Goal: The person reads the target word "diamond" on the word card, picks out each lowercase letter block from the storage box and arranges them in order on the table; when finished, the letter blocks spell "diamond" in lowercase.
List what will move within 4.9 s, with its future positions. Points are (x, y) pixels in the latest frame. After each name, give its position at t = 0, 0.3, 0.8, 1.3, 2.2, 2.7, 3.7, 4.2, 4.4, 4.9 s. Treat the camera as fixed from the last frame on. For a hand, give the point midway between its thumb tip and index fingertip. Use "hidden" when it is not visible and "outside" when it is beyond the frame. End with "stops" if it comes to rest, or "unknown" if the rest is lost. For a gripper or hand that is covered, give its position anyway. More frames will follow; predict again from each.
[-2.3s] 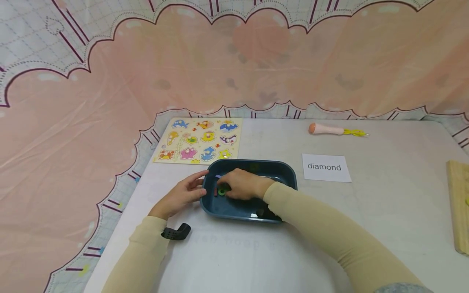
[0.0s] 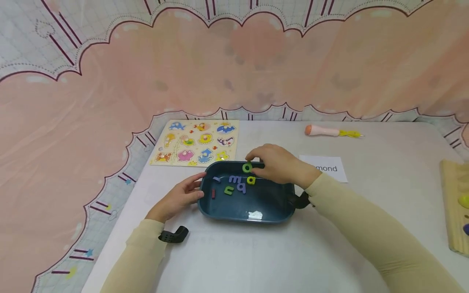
green letter d block: (247, 167) (270, 162) (301, 165) (309, 176) (307, 181) stops
right hand: (244, 166) (268, 162) (299, 166) (306, 175) (305, 180) (304, 181) (303, 181) (305, 176) (301, 169) (262, 169)

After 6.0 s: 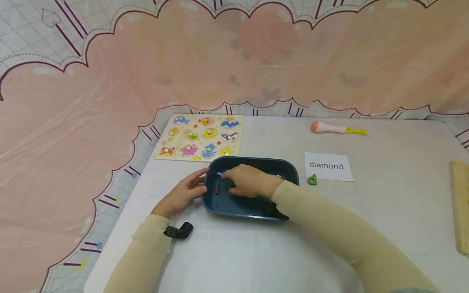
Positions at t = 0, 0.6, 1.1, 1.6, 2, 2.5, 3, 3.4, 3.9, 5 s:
red letter i block: (217, 189) (217, 189) (216, 190) (216, 189) (218, 186) (230, 180) (243, 176) (255, 172) (272, 169) (317, 169)
right hand: (219, 186) (213, 191) (211, 193) (210, 191) (212, 188) (224, 180) (238, 177) (248, 173) (266, 170) (312, 171)

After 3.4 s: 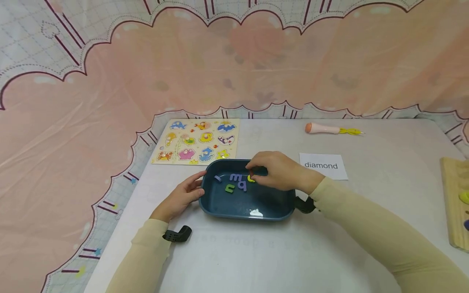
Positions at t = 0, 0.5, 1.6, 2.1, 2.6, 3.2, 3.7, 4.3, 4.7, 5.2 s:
red letter i block: (251, 173) (267, 170) (311, 169) (316, 177) (316, 179) (316, 179) (316, 178) (319, 178) (320, 178) (323, 179)
right hand: (244, 174) (261, 171) (306, 171) (311, 179) (311, 180) (313, 179) (310, 179) (312, 179) (313, 180) (316, 180)

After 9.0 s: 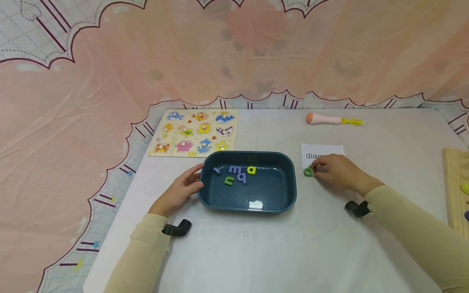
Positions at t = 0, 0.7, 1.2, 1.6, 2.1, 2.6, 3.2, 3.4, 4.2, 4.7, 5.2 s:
right hand: (308, 171) (308, 171) (309, 171) (309, 171) (308, 170) (308, 170) (309, 171) (309, 171) (309, 171) (309, 170) (305, 160)

